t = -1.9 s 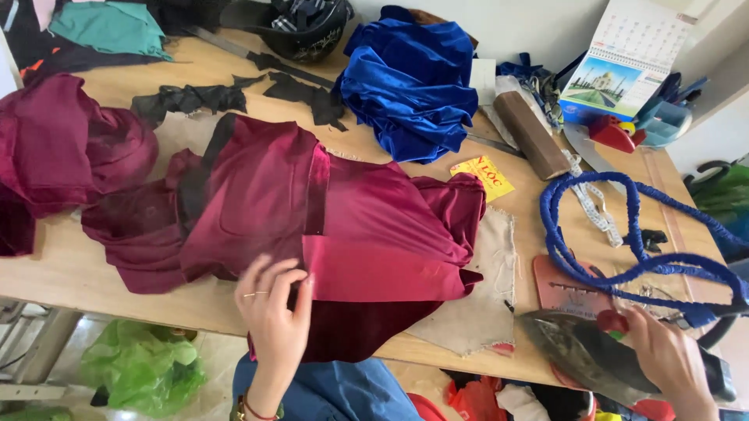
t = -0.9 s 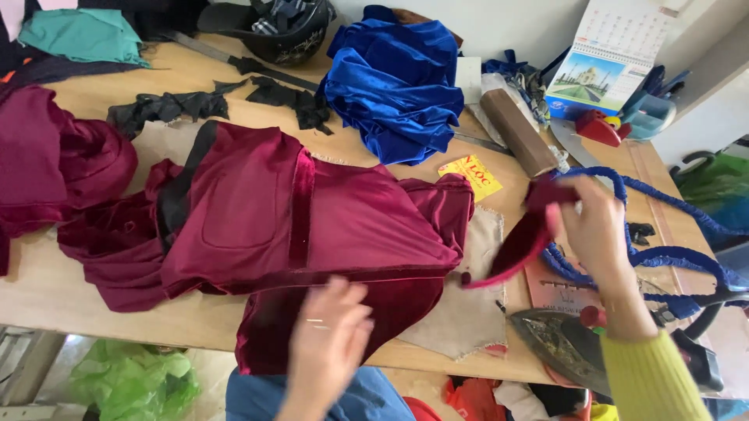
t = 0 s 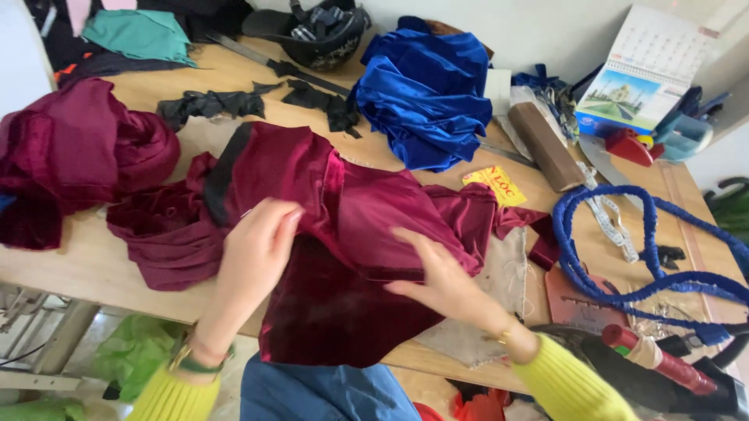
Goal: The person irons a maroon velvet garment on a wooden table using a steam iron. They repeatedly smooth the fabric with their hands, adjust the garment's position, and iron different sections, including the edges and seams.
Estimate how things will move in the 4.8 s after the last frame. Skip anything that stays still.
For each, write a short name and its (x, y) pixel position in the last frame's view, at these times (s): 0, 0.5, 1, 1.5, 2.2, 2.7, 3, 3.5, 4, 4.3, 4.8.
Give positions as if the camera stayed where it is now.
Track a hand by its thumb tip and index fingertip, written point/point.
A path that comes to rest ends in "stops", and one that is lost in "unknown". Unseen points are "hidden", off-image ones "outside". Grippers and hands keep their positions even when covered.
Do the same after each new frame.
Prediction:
maroon velvet garment: (316, 228) (328, 239) (327, 229) (336, 207) (337, 239) (331, 240) (326, 242) (328, 236) (326, 240) stops
left hand: (299, 215)/(303, 213) (267, 170)/(277, 147) (211, 109)/(197, 133) (229, 36)/(221, 59) (314, 284)/(337, 262) (310, 227)/(311, 242) (310, 208)/(314, 220) (323, 193)/(325, 206) (312, 203)/(315, 210) (314, 198)/(316, 207) (336, 198)/(332, 208)
right hand: (384, 291)/(388, 227) (410, 168)/(404, 154) (410, 219)/(409, 222) (469, 108)/(462, 125) (494, 268)/(488, 254) (494, 264)/(489, 251) (488, 253)/(482, 238) (493, 259)/(489, 246) (378, 177)/(367, 166) (342, 153)/(339, 157) (404, 188)/(399, 172)

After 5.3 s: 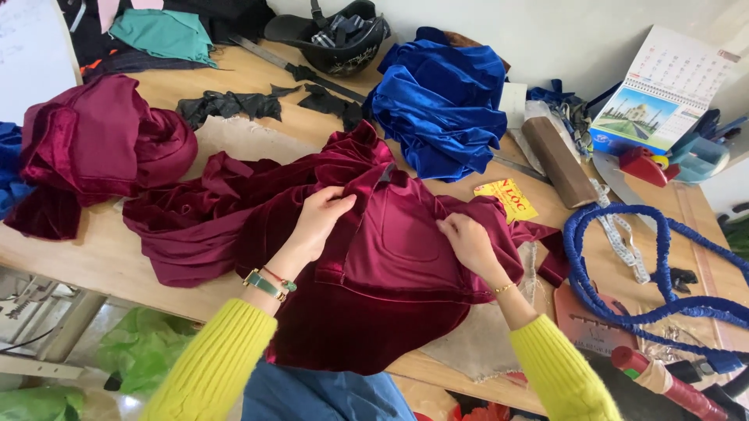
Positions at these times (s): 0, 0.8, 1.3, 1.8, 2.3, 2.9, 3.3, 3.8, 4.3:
maroon velvet garment: (339, 246) (338, 243) (337, 242) (336, 238) (334, 231) stops
maroon velvet fabric strip: (545, 243) (545, 243) (545, 243) (545, 243) (545, 243) (545, 243) (545, 243) (523, 231) (604, 296)
left hand: (361, 195)/(356, 187) (334, 270)/(324, 229) (331, 281)/(326, 252) (349, 288)/(351, 244) (361, 281)/(363, 239) (403, 321)/(397, 266) (439, 328)/(432, 275) (452, 329)/(458, 277) (418, 331)/(395, 280)
right hand: (438, 222)/(440, 228) (479, 297)/(474, 261) (486, 285)/(475, 276) (487, 299)/(475, 271) (484, 306)/(478, 278) (464, 314)/(475, 280) (483, 273)/(475, 257) (544, 227)/(543, 226) (645, 287)/(608, 298)

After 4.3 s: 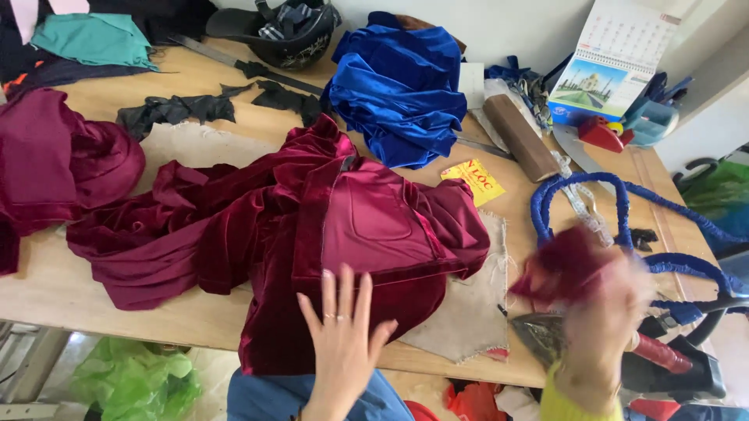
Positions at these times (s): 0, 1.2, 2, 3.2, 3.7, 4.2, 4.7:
maroon velvet fabric strip: (564, 267) (370, 307) (384, 262) (366, 274) (228, 293) stops
steam iron with red handle and blue hose: (638, 357) (638, 357) (638, 357) (638, 357) (638, 357) (591, 348) (439, 301)
left hand: (396, 323)/(367, 275) (293, 296)/(290, 276) (273, 253)/(278, 247) (355, 310)/(340, 262) (337, 307)/(303, 263) (194, 323)/(165, 295) (179, 273)/(157, 259)
right hand: (602, 252)/(569, 267) (441, 288)/(457, 309) (494, 255)/(492, 248) (399, 311)/(400, 261) (570, 322)/(614, 282) (577, 328)/(585, 295) (408, 293)/(434, 274)

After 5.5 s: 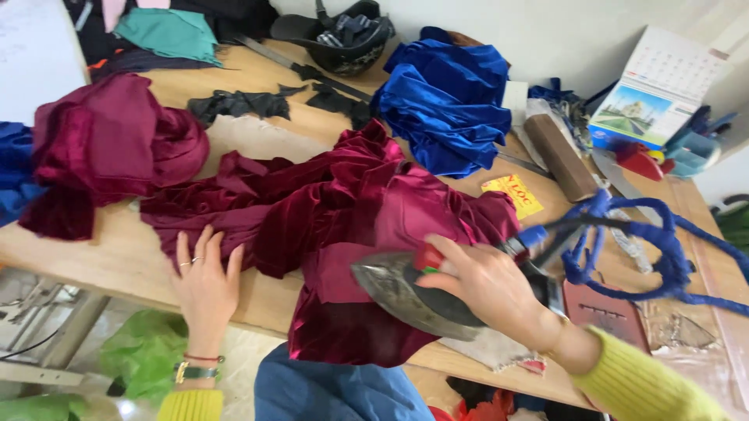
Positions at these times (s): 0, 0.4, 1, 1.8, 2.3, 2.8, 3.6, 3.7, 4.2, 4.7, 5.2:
steam iron with red handle and blue hose: (445, 290) (394, 280) (418, 282) (434, 280) (436, 279) (437, 279) (437, 279) (437, 279) (439, 280) (552, 334) (655, 363)
left hand: (240, 248)/(221, 234) (241, 250)/(220, 235) (242, 253)/(218, 236) (240, 253)/(219, 236) (241, 252)/(219, 235) (242, 253)/(220, 235) (241, 253)/(219, 234) (242, 253)/(219, 235) (242, 253)/(220, 235) (243, 253)/(223, 236) (336, 259)/(333, 243)
right hand: (417, 284)/(427, 242) (350, 268)/(374, 243) (377, 275)/(409, 257) (399, 274)/(432, 263) (401, 275)/(434, 264) (401, 287)/(437, 264) (403, 274)/(436, 263) (403, 275)/(435, 263) (408, 288)/(438, 265) (540, 312)/(549, 309) (655, 326)/(647, 324)

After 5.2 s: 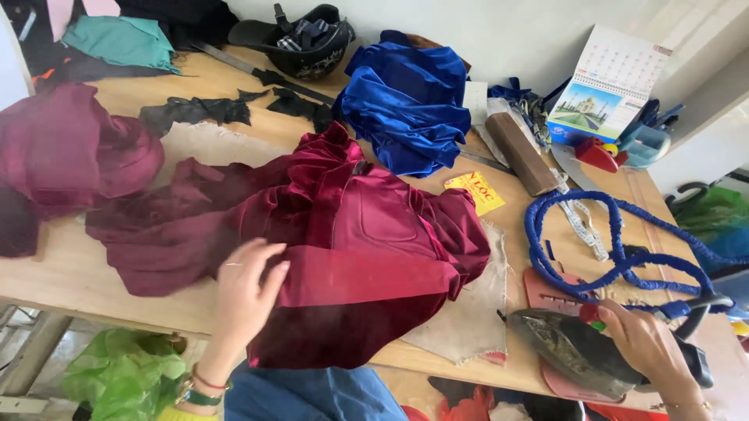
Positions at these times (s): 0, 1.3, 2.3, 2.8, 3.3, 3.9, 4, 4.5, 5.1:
maroon velvet garment: (304, 228) (304, 228) (308, 229) (312, 237) (313, 236) (308, 237) (316, 242) (336, 240) (323, 227)
maroon velvet fabric strip: (365, 277) (423, 301) (510, 227) stops
left hand: (284, 263)/(282, 247) (424, 397)/(421, 399) (318, 244)/(329, 234) (309, 207)/(310, 194) (317, 209)/(316, 195) (379, 199)/(388, 190) (364, 182)/(374, 177) (358, 170)/(366, 171) (319, 101)/(329, 101)
right hand: (603, 312)/(598, 310) (409, 363)/(395, 340) (458, 268)/(446, 254) (455, 239)/(448, 233) (455, 246)/(451, 232) (444, 244)/(448, 230) (455, 255)/(459, 240) (459, 282)/(451, 279) (505, 232)/(503, 221)

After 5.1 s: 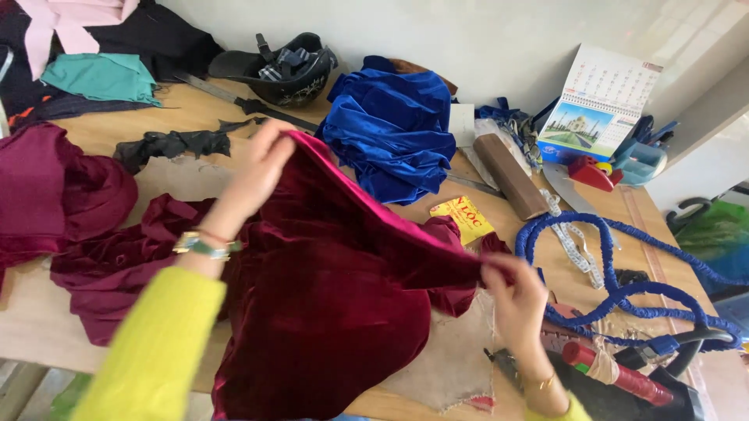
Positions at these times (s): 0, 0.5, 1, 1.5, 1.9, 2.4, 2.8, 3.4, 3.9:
maroon velvet garment: (298, 269) (297, 241) (277, 276) (274, 282) (273, 282) (267, 284) stops
maroon velvet fabric strip: (494, 248) (494, 248) (494, 248) (494, 248) (494, 248) (494, 248) (494, 248) (492, 248) (481, 362)
left hand: (291, 140)/(303, 140) (160, 88)/(165, 88) (134, 242)/(141, 237) (153, 321)/(172, 322) (180, 344)/(186, 332) (276, 365)/(279, 320) (301, 370)/(297, 320) (295, 357)/(286, 312) (373, 370)/(375, 315)
right hand: (489, 271)/(486, 259) (454, 117)/(447, 117) (428, 235)/(422, 224) (420, 305)/(403, 292) (424, 318)/(401, 295) (381, 347)/(376, 295) (458, 283)/(466, 259) (499, 252)/(501, 260) (508, 328)/(481, 332)

